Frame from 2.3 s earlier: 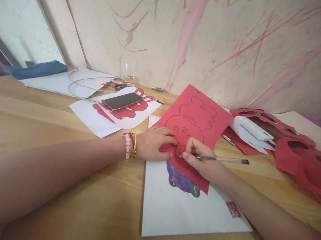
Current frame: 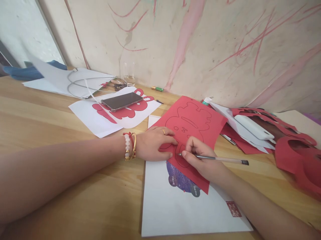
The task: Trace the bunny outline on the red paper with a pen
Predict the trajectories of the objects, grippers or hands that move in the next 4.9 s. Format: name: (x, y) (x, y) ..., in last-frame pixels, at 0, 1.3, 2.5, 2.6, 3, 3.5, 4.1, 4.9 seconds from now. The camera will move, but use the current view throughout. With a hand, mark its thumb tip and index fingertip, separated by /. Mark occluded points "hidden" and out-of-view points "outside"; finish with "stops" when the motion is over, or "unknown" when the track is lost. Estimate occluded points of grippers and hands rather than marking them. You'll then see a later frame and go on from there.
clear ballpoint pen with black ends: (214, 158) (214, 158) (214, 158) (214, 158) (214, 158) (215, 158) (216, 157) (220, 154)
red paper with bunny outline: (190, 134) (190, 132) (190, 137) (191, 137) (190, 137) (193, 130) (190, 134) (209, 132)
left hand: (170, 155)/(176, 147) (171, 156)/(176, 147) (170, 156)/(176, 146) (170, 156)/(176, 146) (170, 156)/(176, 146) (170, 156)/(176, 146) (170, 156)/(176, 146) (171, 152)/(174, 141)
right hand: (182, 152)/(192, 155) (182, 156)/(193, 158) (183, 157)/(194, 159) (184, 156)/(194, 159) (184, 157)/(194, 160) (183, 159)/(194, 160) (185, 160)/(194, 160) (190, 149)/(201, 155)

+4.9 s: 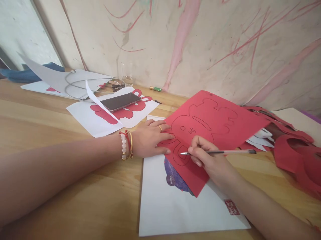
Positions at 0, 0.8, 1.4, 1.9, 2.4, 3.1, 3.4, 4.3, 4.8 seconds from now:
clear ballpoint pen with black ends: (218, 153) (210, 159) (210, 160) (210, 160) (210, 160) (211, 160) (211, 159) (219, 153) (219, 154)
red paper with bunny outline: (207, 131) (211, 140) (209, 143) (212, 141) (213, 138) (213, 137) (202, 147) (221, 150) (235, 158)
left hand: (170, 151)/(172, 140) (167, 149)/(172, 146) (166, 149)/(172, 146) (167, 150)/(172, 146) (168, 151)/(171, 145) (169, 152)/(171, 145) (169, 152)/(171, 146) (169, 150)/(172, 142) (174, 165)/(174, 143)
right hand: (188, 148)/(199, 154) (179, 151)/(188, 156) (179, 153)/(188, 157) (179, 153)/(188, 157) (179, 154)/(188, 157) (180, 157)/(189, 159) (180, 158)/(189, 159) (188, 148)/(200, 156) (188, 148)/(198, 156)

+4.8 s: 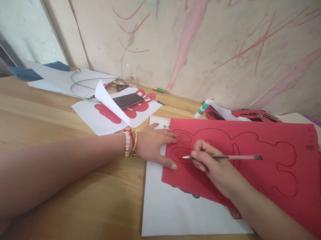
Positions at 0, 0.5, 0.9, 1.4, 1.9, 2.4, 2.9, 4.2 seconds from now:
clear ballpoint pen with black ends: (222, 157) (216, 152) (210, 156) (208, 158) (207, 156) (208, 156) (208, 156) (228, 145)
red paper with bunny outline: (238, 162) (237, 162) (229, 161) (230, 163) (230, 163) (225, 163) (227, 163) (222, 163)
right hand: (191, 150)/(201, 158) (183, 147)/(193, 151) (181, 151)/(189, 154) (179, 152)/(186, 155) (179, 152)/(187, 155) (179, 152)/(187, 155) (179, 152)/(188, 155) (200, 139)/(210, 146)

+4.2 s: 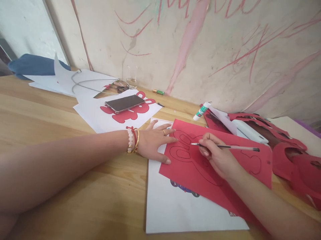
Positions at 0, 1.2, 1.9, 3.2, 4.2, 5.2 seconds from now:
clear ballpoint pen with black ends: (225, 147) (208, 151) (205, 152) stops
red paper with bunny outline: (220, 163) (213, 183) stops
right hand: (199, 140)/(209, 147) (181, 144)/(188, 148) (180, 145)/(187, 148) stops

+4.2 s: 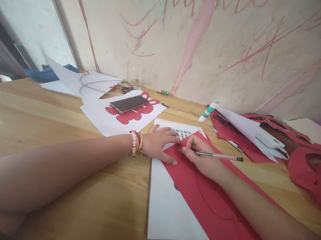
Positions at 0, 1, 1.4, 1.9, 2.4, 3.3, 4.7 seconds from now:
clear ballpoint pen with black ends: (210, 155) (211, 155) (211, 155) (211, 154) (211, 155) (221, 147) (215, 149)
red paper with bunny outline: (220, 190) (220, 190) (220, 190) (219, 190) (219, 190) (220, 195) (215, 198)
right hand: (184, 148)/(191, 151) (183, 149)/(191, 152) (183, 149)/(191, 152) (183, 150)/(192, 153) (183, 150)/(192, 152) (194, 138)/(203, 146) (190, 142)/(197, 146)

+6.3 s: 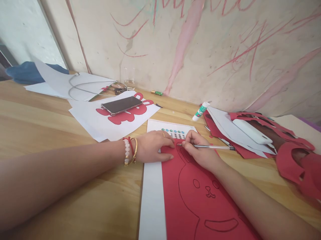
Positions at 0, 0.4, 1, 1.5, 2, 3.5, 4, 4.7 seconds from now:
clear ballpoint pen with black ends: (207, 147) (206, 147) (207, 146) (208, 146) (208, 146) (216, 145) (208, 147) (207, 147)
red paper with bunny outline: (208, 197) (208, 196) (208, 197) (208, 196) (208, 197) (196, 197) stops
left hand: (172, 158)/(175, 151) (171, 155)/(175, 150) (171, 155)/(175, 149) (171, 155)/(175, 150) (171, 155)/(175, 150) (176, 164)/(174, 143) (170, 153)/(174, 144) (169, 153)/(174, 144)
right hand: (183, 142)/(190, 146) (183, 143)/(190, 146) (184, 144)/(191, 147) (184, 144)/(190, 147) (184, 143)/(190, 146) (190, 139)/(199, 144) (184, 142)/(192, 145) (184, 142)/(191, 146)

